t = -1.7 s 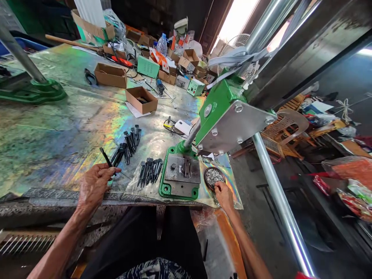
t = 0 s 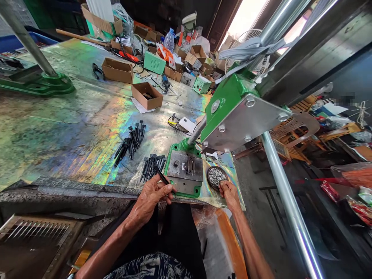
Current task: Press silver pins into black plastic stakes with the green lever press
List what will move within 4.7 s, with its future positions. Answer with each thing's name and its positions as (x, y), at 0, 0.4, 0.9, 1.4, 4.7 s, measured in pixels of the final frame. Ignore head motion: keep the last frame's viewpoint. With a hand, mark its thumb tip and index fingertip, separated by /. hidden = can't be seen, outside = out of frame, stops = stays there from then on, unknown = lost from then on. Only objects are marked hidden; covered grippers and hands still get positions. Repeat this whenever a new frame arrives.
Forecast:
silver press lever with red knob: (292, 205) (292, 205) (292, 205) (292, 205) (255, 186)
black plastic stake: (164, 180) (169, 179) (172, 176) (170, 177) (198, 158)
small silver pin: hidden hidden (196, 186) (183, 186) hidden
left hand: (175, 185)/(172, 184) (180, 186)/(176, 184) (182, 181)/(179, 180) (177, 178)/(177, 179) (190, 166)/(194, 161)
right hand: (220, 180)/(220, 187) (220, 181)/(220, 185) (198, 186)/(198, 189) (184, 189)/(186, 183) (234, 209)/(237, 201)

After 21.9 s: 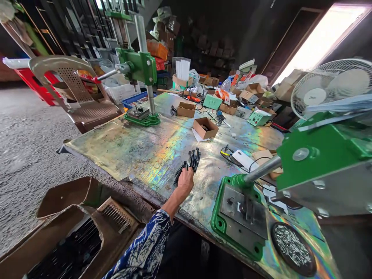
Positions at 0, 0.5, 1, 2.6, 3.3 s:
black plastic stake: hidden (198, 178) (201, 186) (201, 190) (224, 213)
left hand: (187, 177)/(191, 174) (194, 186)/(195, 178) (204, 193)/(200, 193) (211, 197)/(204, 193) (234, 214)/(227, 214)

